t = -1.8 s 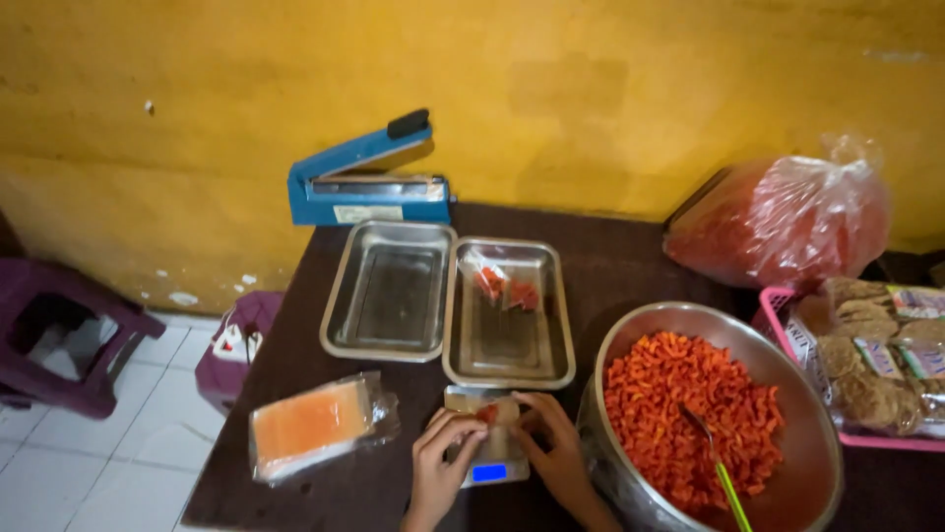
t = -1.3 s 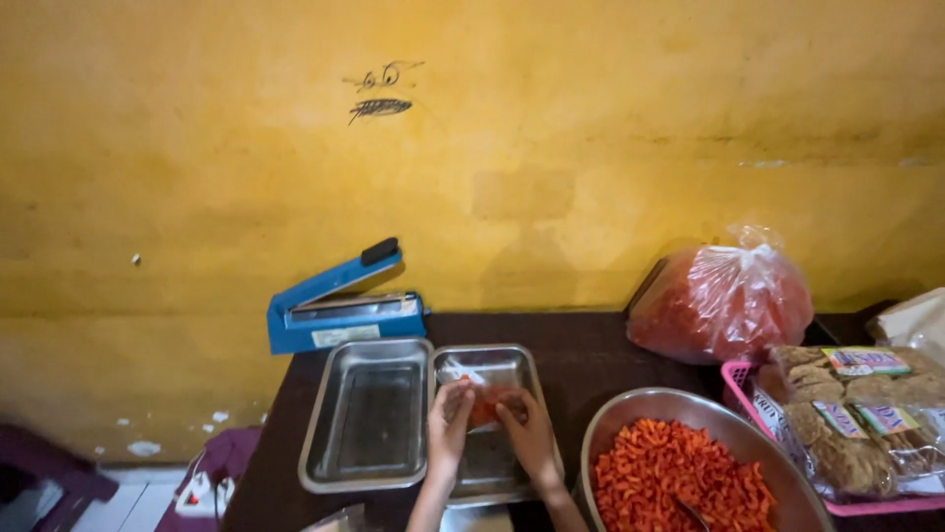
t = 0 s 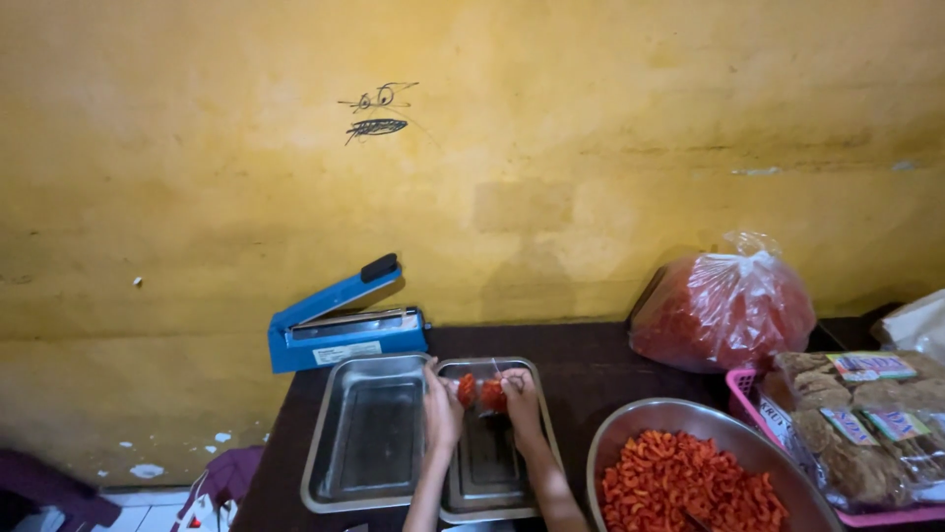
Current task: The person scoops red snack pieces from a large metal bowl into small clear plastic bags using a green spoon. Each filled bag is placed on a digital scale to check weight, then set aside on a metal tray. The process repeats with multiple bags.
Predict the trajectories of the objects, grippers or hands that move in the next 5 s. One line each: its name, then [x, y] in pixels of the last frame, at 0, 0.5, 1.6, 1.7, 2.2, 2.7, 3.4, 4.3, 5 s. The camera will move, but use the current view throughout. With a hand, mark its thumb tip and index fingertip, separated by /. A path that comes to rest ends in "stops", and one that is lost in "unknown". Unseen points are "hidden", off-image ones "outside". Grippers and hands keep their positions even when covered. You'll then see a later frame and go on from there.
small clear bag of red snacks: [493, 393] [487, 384] [481, 396] [479, 394] [478, 393] [471, 377] [477, 376] [478, 374] [484, 376]
small clear bag of red snacks: [465, 389] [462, 382] [460, 376] [459, 381] [456, 378] stops
left hand: [445, 390]/[437, 358] [443, 386]/[455, 370] [452, 391]/[441, 349] [450, 394]/[440, 347] [454, 395]/[448, 371] [479, 431]/[482, 397] [488, 430]/[490, 400] [493, 439]/[493, 399] [494, 441]/[497, 404]
right hand: [504, 380]/[504, 376] [499, 374]/[503, 364] [483, 382]/[494, 383] [483, 377]/[493, 379] [478, 387]/[485, 381] [500, 401]/[490, 398] [499, 404]/[488, 401] [503, 412]/[493, 401] [505, 416]/[489, 402]

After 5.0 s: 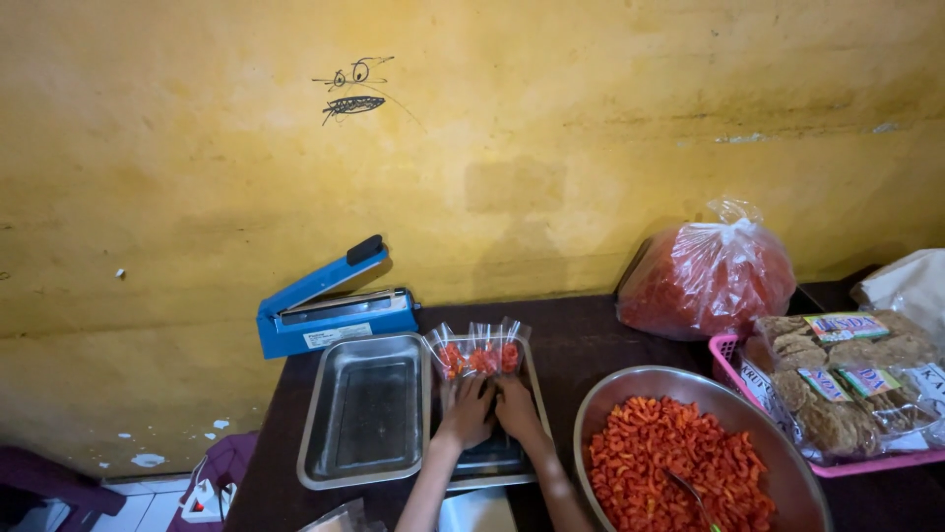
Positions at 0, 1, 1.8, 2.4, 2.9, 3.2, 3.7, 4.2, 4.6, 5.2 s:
small clear plastic bag: hidden hidden hidden [365, 520] [469, 478] [508, 515] [491, 485] [494, 465] [504, 462] [509, 453]
left hand: [493, 420]/[496, 383] [422, 501]/[429, 477] outside outside outside [492, 526]/[488, 531] [477, 498]/[480, 506] [483, 447]/[482, 446] [496, 456]/[489, 448] [513, 466]/[489, 438]
right hand: [504, 395]/[487, 381] [440, 462]/[432, 449] outside/[361, 527] [379, 511]/[380, 523] [482, 483]/[483, 483] [537, 494]/[541, 500] [525, 476]/[523, 483] [511, 456]/[514, 453] [514, 459]/[520, 460] [519, 456]/[526, 463]

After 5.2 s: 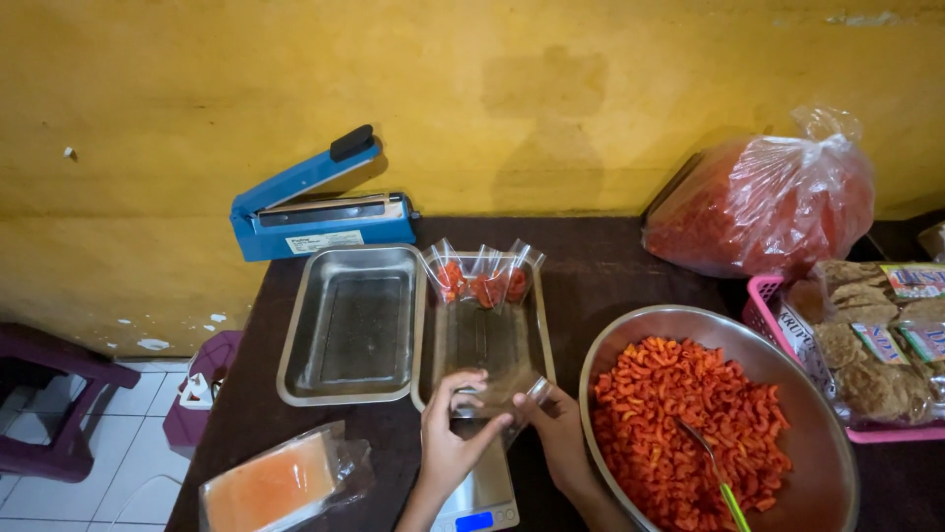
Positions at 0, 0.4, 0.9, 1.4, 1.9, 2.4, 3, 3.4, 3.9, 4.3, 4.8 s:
small clear plastic bag: [505, 396] [499, 393] [500, 384] [495, 384] [503, 381] [498, 375] [497, 387] [488, 387] [500, 400] [506, 407] [526, 414]
left hand: [508, 415]/[483, 382] [507, 407]/[506, 397] [480, 392]/[488, 380] [486, 395]/[494, 388] [492, 400]/[503, 391] [490, 400]/[492, 398] [487, 398]/[490, 382] [484, 399]/[479, 403] [496, 412]/[488, 412] [498, 412]/[493, 411] [524, 424]/[511, 432]
right hand: [515, 397]/[522, 405] [513, 404]/[508, 407] [513, 408]/[530, 422] [493, 418]/[503, 403] [503, 412]/[520, 389] [507, 408]/[533, 390] [512, 405]/[511, 408] [508, 407]/[505, 398] [522, 412]/[522, 401] [526, 408]/[519, 398] [563, 501]/[578, 450]

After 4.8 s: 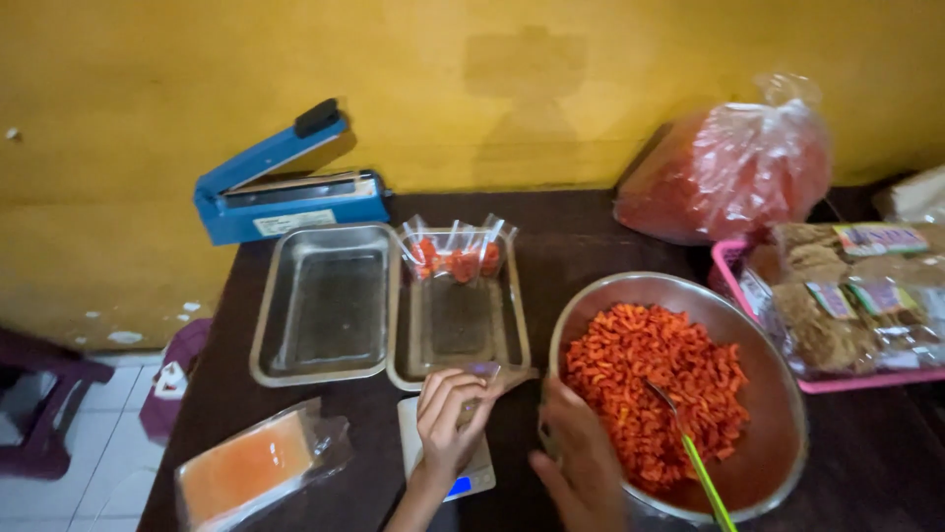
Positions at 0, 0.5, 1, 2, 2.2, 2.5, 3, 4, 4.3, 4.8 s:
small clear plastic bag: [499, 378] [635, 380] [681, 384] [703, 409] [703, 417] [690, 412] [681, 409] stops
green-handled metal spoon: [687, 439] [692, 451] [748, 426] [778, 450] [754, 449] [759, 452] [761, 444] [750, 449] [748, 452] [756, 451]
left hand: [497, 388]/[485, 396] [630, 390]/[614, 395] [665, 389]/[649, 392] [684, 426]/[702, 424] [732, 475]/[743, 413] [711, 448]/[715, 394] [678, 401]/[680, 388] [670, 399]/[674, 391] [671, 403]/[676, 388] [675, 405]/[677, 401]
right hand: [536, 458]/[549, 410] outside/[681, 498] [808, 466]/[792, 454] [942, 488]/[899, 483] [897, 487]/[862, 482] [889, 516]/[855, 499] [906, 498]/[867, 483] [845, 486]/[813, 477] [842, 493]/[816, 481] [863, 496]/[834, 482]

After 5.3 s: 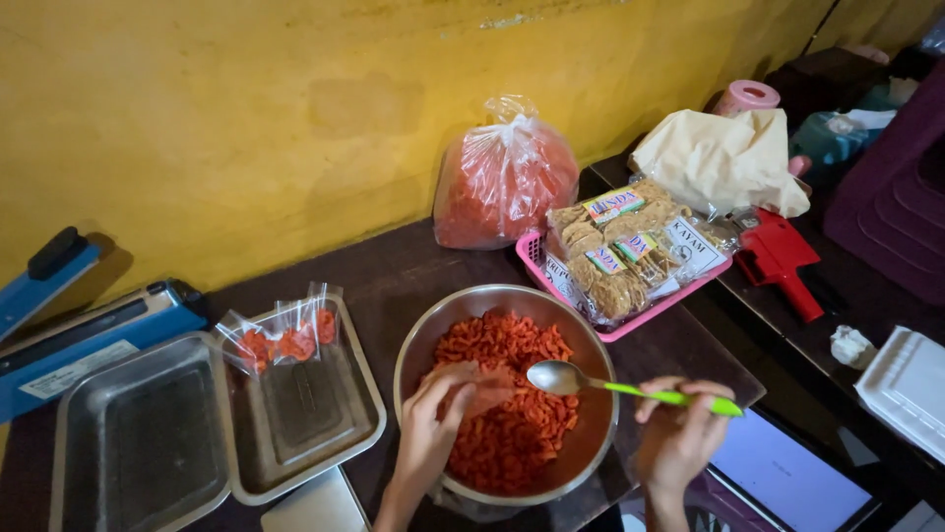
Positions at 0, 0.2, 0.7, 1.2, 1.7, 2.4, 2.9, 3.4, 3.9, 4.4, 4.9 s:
small clear plastic bag: [486, 392] [491, 372] [485, 373] [465, 391] stops
green-handled metal spoon: [620, 387] [586, 374] [557, 370] [550, 375] [570, 385] [560, 379] [555, 377] [600, 383] [537, 398] [575, 378] [541, 375]
left hand: [470, 386]/[480, 378] [475, 365]/[483, 352] [474, 364]/[485, 355] [448, 385]/[458, 375] [447, 390]/[458, 384] stops
right hand: [705, 390]/[687, 390] [640, 374]/[628, 373] [605, 362]/[594, 359] [591, 370]/[580, 370] [616, 384]/[606, 383] [607, 375]/[596, 375] [603, 361]/[593, 364] [687, 368]/[673, 378] [599, 427]/[584, 419] [628, 369]/[616, 369] [579, 363]/[571, 366]

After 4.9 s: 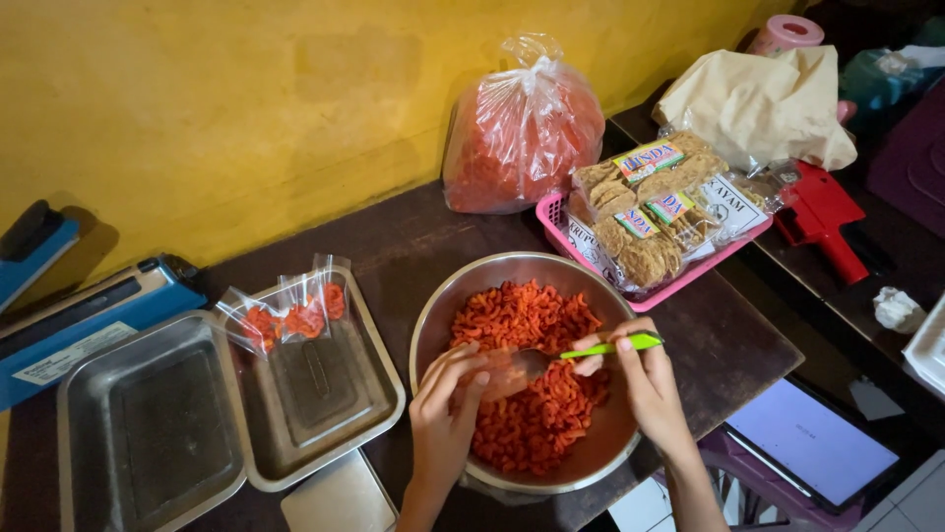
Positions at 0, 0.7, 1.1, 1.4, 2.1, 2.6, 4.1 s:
small clear plastic bag: [501, 375] [502, 376] [506, 385] [507, 378] [493, 382] [429, 364] [428, 367]
green-handled metal spoon: [577, 353] [636, 356] [589, 364] [582, 357] [597, 361] [611, 370] [597, 380]
left hand: [482, 375]/[485, 361] [482, 376]/[485, 361] [498, 385]/[491, 358] [516, 401]/[504, 359] [501, 386]/[494, 364] [415, 363]/[429, 349] [402, 359]/[419, 340]
right hand: [620, 339]/[610, 343] [737, 334]/[716, 341] [675, 369]/[659, 368] [668, 373]/[651, 372] [695, 369]/[674, 369] [663, 358]/[653, 360] [657, 337]/[646, 348]

